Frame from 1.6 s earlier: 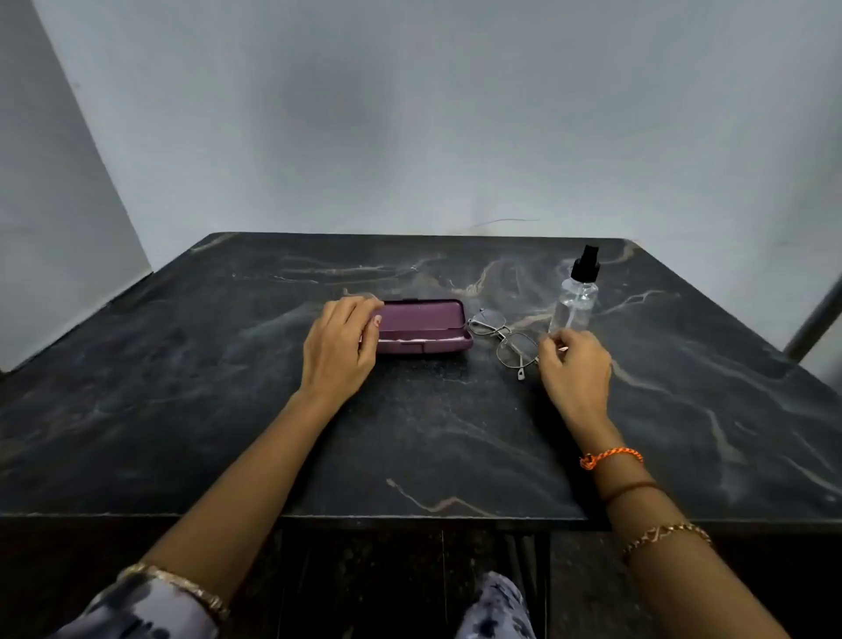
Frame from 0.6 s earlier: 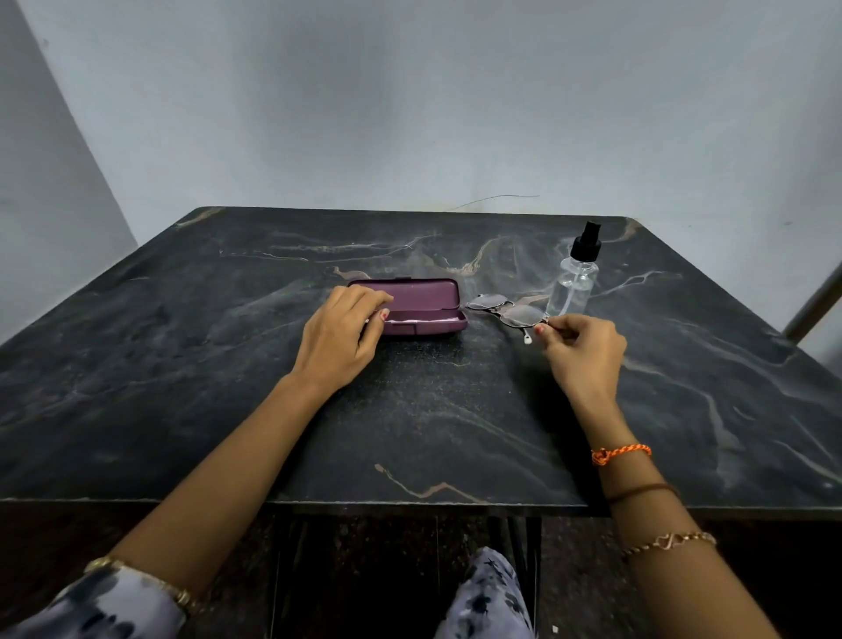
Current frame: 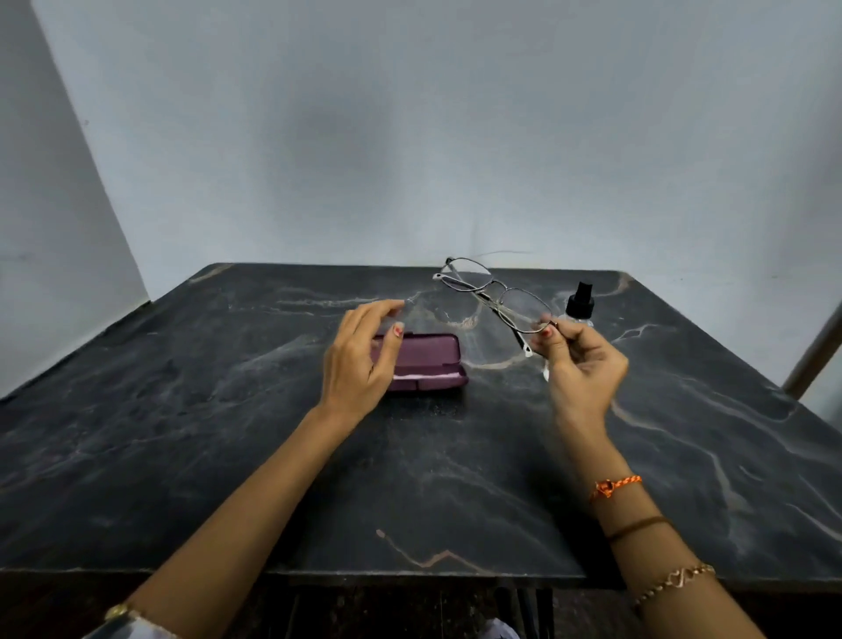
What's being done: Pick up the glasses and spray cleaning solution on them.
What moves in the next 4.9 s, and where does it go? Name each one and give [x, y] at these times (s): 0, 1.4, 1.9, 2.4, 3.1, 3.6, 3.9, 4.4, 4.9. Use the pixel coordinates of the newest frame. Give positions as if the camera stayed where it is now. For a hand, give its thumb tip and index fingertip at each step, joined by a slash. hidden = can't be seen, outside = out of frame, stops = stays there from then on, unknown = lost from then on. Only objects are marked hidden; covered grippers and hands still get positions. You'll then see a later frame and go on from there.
metal-framed glasses: [495, 298] [468, 277] [486, 286] [494, 286] [506, 287] [498, 278] [506, 266] stops
clear spray bottle with black nozzle: [575, 319] [575, 319] [575, 319] [575, 319] [575, 319] [575, 319] [560, 315] [537, 309] [534, 311]
left hand: [400, 322]/[402, 301] [403, 262]/[403, 262] [429, 275]/[430, 270] [436, 284]/[438, 269] [445, 280]/[437, 266] [452, 274]/[442, 261] [464, 272]/[460, 252] [467, 268]/[461, 250] [470, 264]/[460, 248]
right hand: [541, 326]/[541, 318] [527, 277]/[527, 261] [549, 278]/[548, 268] [553, 276]/[554, 267] [549, 275]/[568, 259] [536, 316]/[581, 268] [542, 310]/[576, 255] [514, 311]/[537, 250] [512, 309]/[534, 252]

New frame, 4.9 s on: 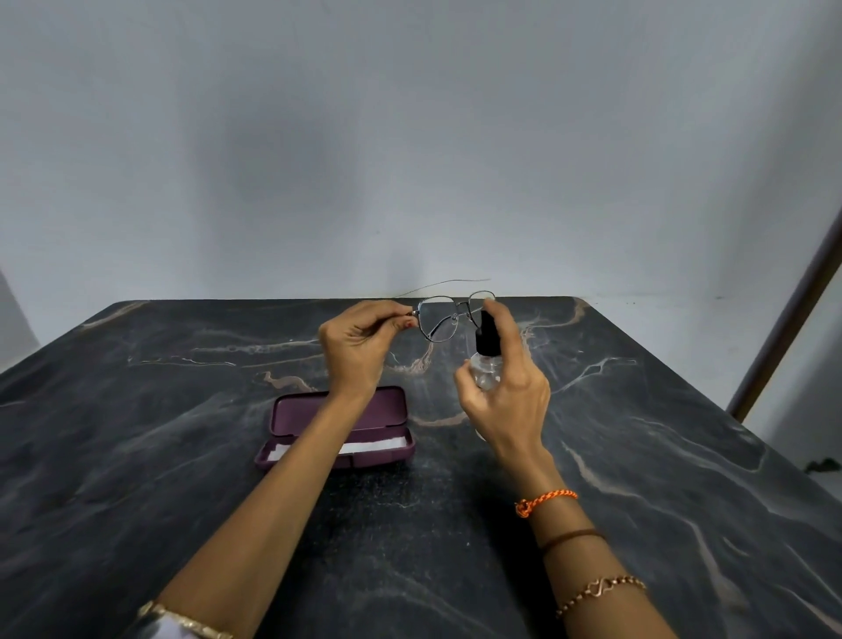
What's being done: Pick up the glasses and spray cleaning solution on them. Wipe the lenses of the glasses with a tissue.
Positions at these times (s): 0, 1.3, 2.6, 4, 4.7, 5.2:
metal-framed glasses: [460, 314] [461, 315] [362, 270] [313, 292] [324, 293] [331, 299]
clear spray bottle with black nozzle: [487, 370] [527, 367] [522, 376] stops
white tissue: [355, 447] [355, 447] [355, 447] [356, 403] [410, 355] [428, 336]
purple glasses case: [347, 430] [347, 430] [347, 430] [322, 446] [327, 439] [327, 439]
left hand: [412, 313]/[400, 293] [409, 314]/[400, 292] [305, 273]/[297, 258] [270, 275]/[255, 259] [277, 278]/[263, 262] [271, 286]/[268, 274]
right hand: [463, 365]/[484, 299] [507, 355]/[559, 302] [491, 345]/[525, 310] [395, 370]/[383, 383] [432, 353]/[419, 344] [457, 361]/[430, 321]

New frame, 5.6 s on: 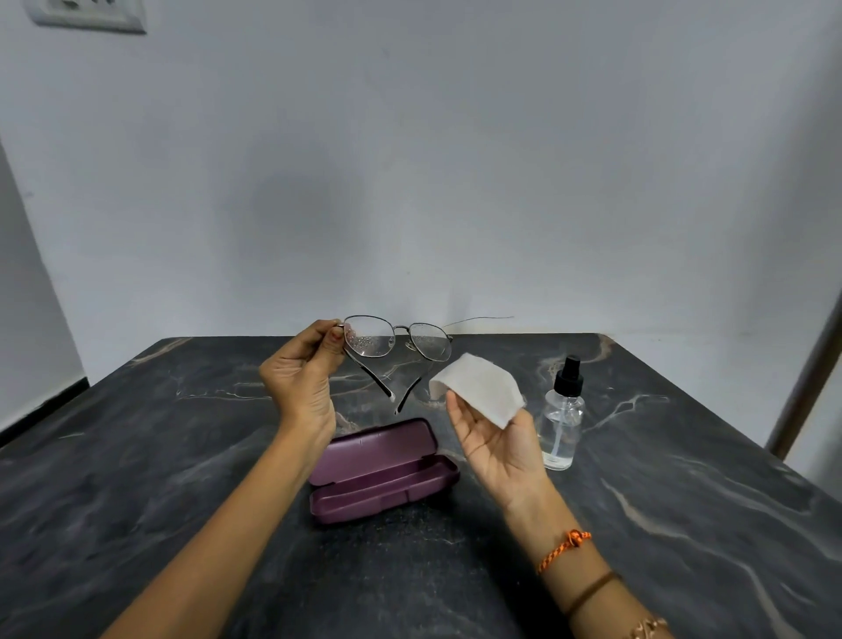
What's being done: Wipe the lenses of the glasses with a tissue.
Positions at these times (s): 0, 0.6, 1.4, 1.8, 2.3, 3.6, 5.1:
metal-framed glasses: [400, 339] [461, 366] [437, 364] [439, 363] [469, 379] [478, 383] [472, 386]
white tissue: [479, 386] [499, 381] [496, 383] [472, 367] [498, 353] [516, 360] [501, 370]
left hand: [345, 332]/[337, 320] [409, 358]/[408, 344] [372, 366]/[386, 357] [372, 360]/[380, 347] [414, 385]/[412, 373] [422, 385]/[420, 378] [409, 386]/[415, 379]
right hand: [478, 378]/[475, 372] [495, 370]/[488, 367] [510, 370]/[475, 353] [497, 394]/[475, 350] [518, 370]/[498, 347] [533, 351]/[520, 349] [493, 366]/[502, 350]

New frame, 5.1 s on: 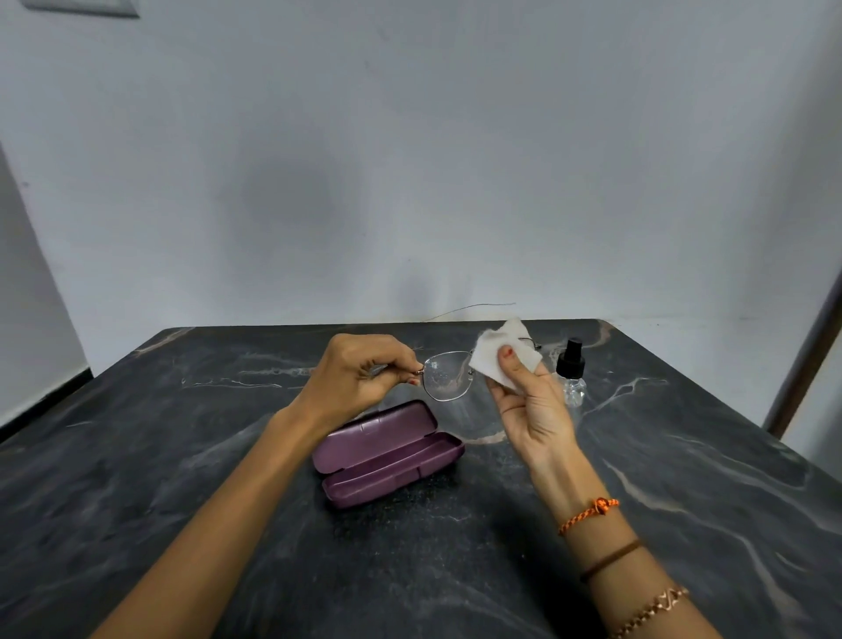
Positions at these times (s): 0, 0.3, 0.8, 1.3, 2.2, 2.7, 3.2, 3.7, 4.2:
metal-framed glasses: [476, 369] [478, 371] [494, 380] [464, 362] [487, 368] [475, 358] [464, 359] [473, 367] [469, 366]
white tissue: [505, 352] [509, 354] [529, 351] [509, 356] [527, 343] [515, 343] [503, 360] [504, 354] [508, 363]
left hand: [415, 369]/[420, 362] [420, 376]/[420, 371] [437, 385]/[433, 383] [405, 362]/[405, 354] [422, 372]/[423, 371] [412, 366]/[410, 359] [398, 359]/[399, 349] [415, 363]/[415, 358] [406, 364]/[410, 359]
right hand: [497, 349]/[505, 333] [514, 372]/[508, 335] [535, 337]/[530, 340] [507, 355]/[498, 349] [533, 330]/[525, 331] [515, 351]/[505, 327] [508, 375]/[495, 344] [514, 363]/[502, 334] [499, 360]/[506, 339]

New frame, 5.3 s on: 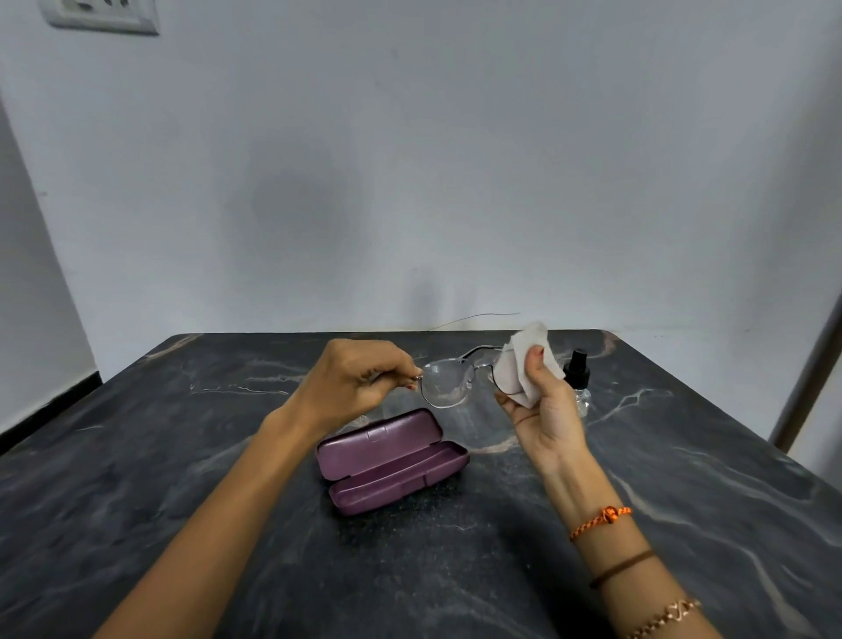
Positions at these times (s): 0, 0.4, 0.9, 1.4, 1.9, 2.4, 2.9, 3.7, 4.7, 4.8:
metal-framed glasses: [480, 375] [474, 371] [476, 371] [481, 379] [477, 368] [477, 374] [486, 371] [486, 374] [459, 346] [457, 327]
white tissue: [525, 362] [516, 369] [517, 363] [521, 362] [520, 366] [511, 366] [511, 360] [524, 360] [506, 375] [512, 376]
left hand: [415, 374]/[419, 368] [410, 370]/[413, 364] [414, 376]/[418, 372] [418, 383]/[422, 383] [407, 367]/[413, 363] [409, 365]/[416, 362] [422, 375]/[427, 374] [421, 368]/[424, 366] [392, 330]/[384, 301] [390, 322]/[378, 295]
right hand: [524, 341]/[515, 346] [521, 379]/[514, 348] [523, 364]/[506, 337] [510, 353]/[514, 345] [511, 365]/[514, 343] [519, 364]/[492, 345] [518, 374]/[505, 336] [530, 369]/[513, 346] [520, 373]/[499, 361] [525, 372]/[510, 360]

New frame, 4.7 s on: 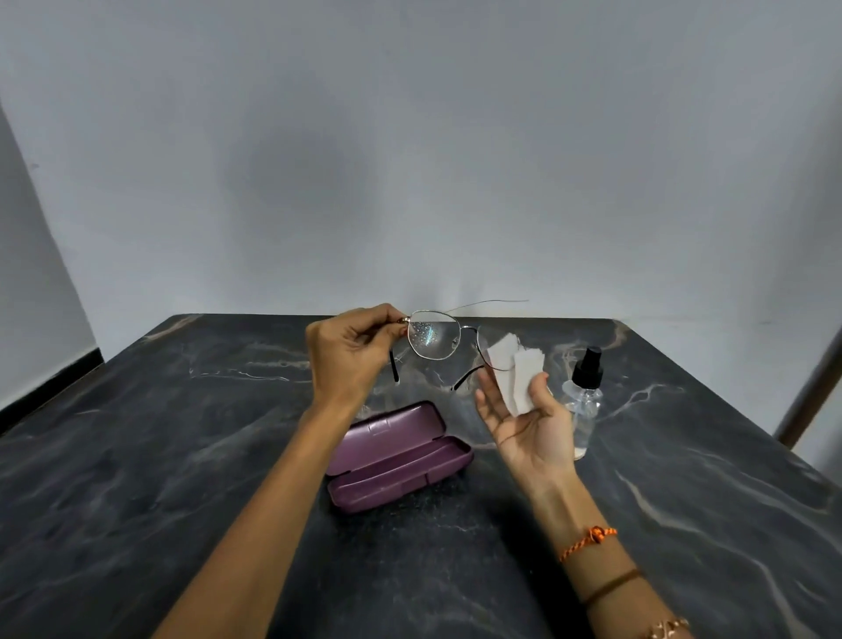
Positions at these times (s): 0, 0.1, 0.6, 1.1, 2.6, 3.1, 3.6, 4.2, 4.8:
metal-framed glasses: [467, 343] [465, 322] [481, 316] [501, 350] [534, 365] [533, 362] [534, 373] [539, 382] [538, 363]
white tissue: [514, 373] [521, 374] [488, 384] [499, 384] [505, 369] [506, 377] [497, 380] [496, 385] [509, 379]
left hand: [396, 324]/[388, 294] [395, 315]/[383, 286] [426, 315]/[423, 306] [445, 349]/[448, 344] [465, 379]/[468, 377] [462, 377]/[462, 376] [461, 374]/[459, 369] [459, 377]/[461, 371] [475, 386]/[467, 378]
right hand: [529, 371]/[508, 358] [535, 370]/[520, 357] [500, 372]/[504, 368] [510, 369]/[510, 362] [489, 360]/[487, 354] [486, 369]/[493, 350] [483, 376]/[488, 363] [478, 380]/[485, 363] [501, 366]/[503, 360]

